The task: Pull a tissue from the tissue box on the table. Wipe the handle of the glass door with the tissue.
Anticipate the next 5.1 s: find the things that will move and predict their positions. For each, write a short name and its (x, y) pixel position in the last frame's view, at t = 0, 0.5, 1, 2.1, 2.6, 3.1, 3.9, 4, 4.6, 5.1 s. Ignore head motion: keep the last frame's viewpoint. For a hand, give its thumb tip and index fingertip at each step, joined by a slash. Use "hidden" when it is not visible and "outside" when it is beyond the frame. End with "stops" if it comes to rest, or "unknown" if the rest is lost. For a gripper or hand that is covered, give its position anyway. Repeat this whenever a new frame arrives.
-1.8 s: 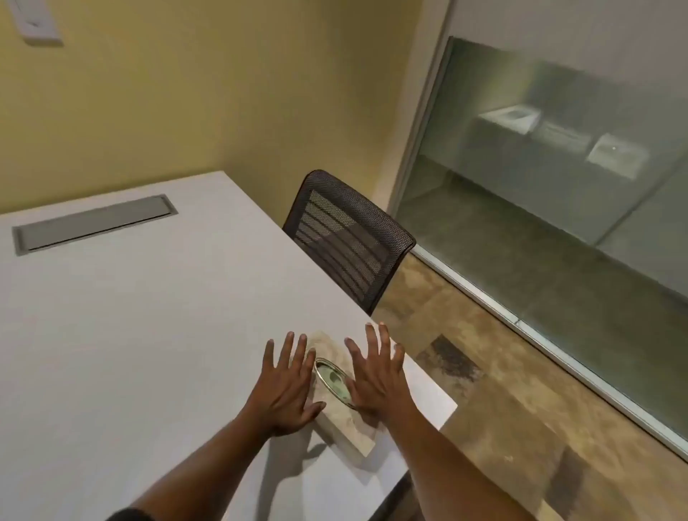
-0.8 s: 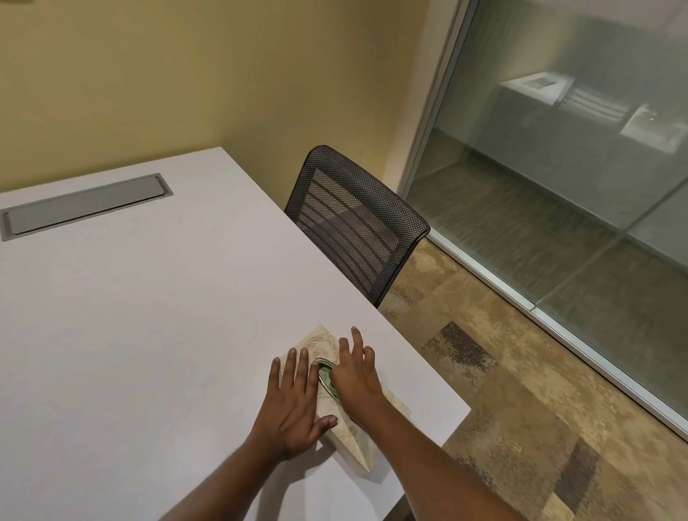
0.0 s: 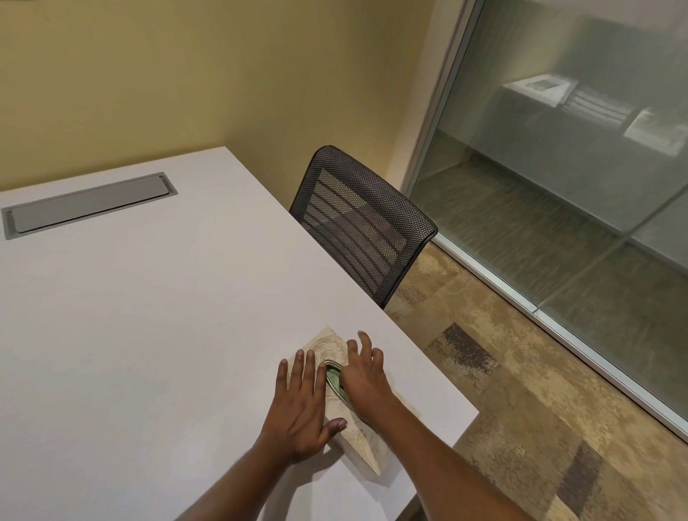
white paper tissue: hidden hidden hidden (372, 379) (431, 400) outside hidden hidden hidden hidden
left hand: (345, 415)/(316, 373) (345, 414)/(315, 370) (345, 415)/(316, 370) (341, 410)/(315, 377) (415, 391)/(404, 386) outside unknown
right hand: (354, 387)/(351, 385) (351, 388)/(350, 390) (350, 386)/(350, 386) (385, 368)/(378, 368) (452, 371)/(444, 374) outside unknown

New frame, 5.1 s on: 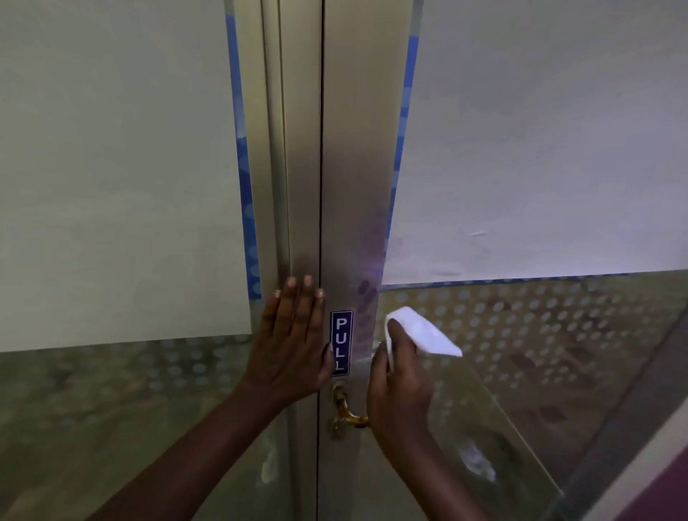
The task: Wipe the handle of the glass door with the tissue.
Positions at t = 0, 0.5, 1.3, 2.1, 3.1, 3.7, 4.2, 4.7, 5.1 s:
white paper tissue: (420, 332) (381, 296) (345, 365) (344, 348) (346, 327) (354, 393) (366, 391) (355, 396) (328, 413)
left hand: (331, 334)/(316, 282) (332, 318)/(316, 272) (331, 317)/(315, 274) (324, 316)/(315, 273) (325, 315)/(315, 274) (325, 317)/(314, 274) stops
right hand: (383, 347)/(387, 320) (357, 312)/(352, 298) (365, 351)/(356, 334) (369, 339)/(355, 331) (372, 324)/(356, 313) (381, 355)/(364, 362) (385, 384)/(370, 366) (329, 402)/(324, 403) (338, 439)/(337, 428)

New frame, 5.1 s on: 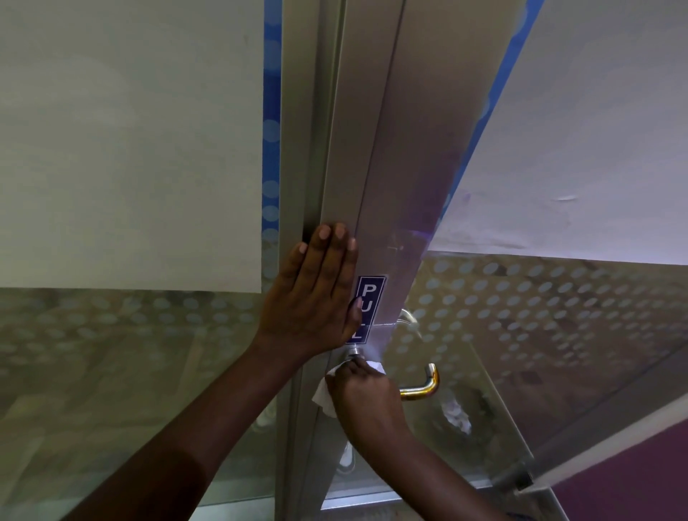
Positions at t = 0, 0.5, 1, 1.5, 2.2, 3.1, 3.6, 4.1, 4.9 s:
white paper tissue: (339, 382) (347, 377) (396, 392) (405, 384) (417, 373) (431, 376) (406, 418) (400, 416) (434, 380)
right hand: (347, 410)/(349, 401) (360, 389)/(355, 377) (415, 397)/(401, 386) (380, 411)/(374, 410) (439, 368)/(419, 364) (431, 390)/(425, 367) (405, 434)/(397, 395) (392, 431)/(390, 396) (426, 391)/(419, 377)

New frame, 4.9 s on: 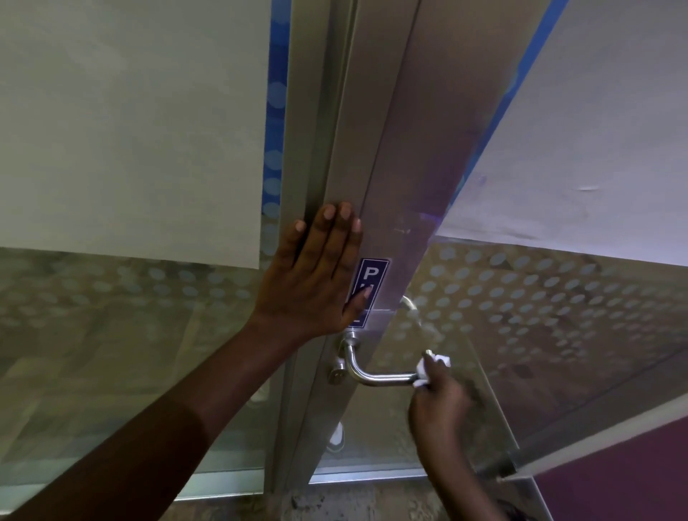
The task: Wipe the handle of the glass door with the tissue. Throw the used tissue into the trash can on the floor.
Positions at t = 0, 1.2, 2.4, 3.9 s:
white paper tissue: (430, 368) (455, 414) outside outside
left hand: (370, 275)/(351, 214) (377, 280)/(356, 216) outside outside/(582, 504)
right hand: (422, 379)/(416, 365) (474, 412)/(448, 384) outside outside

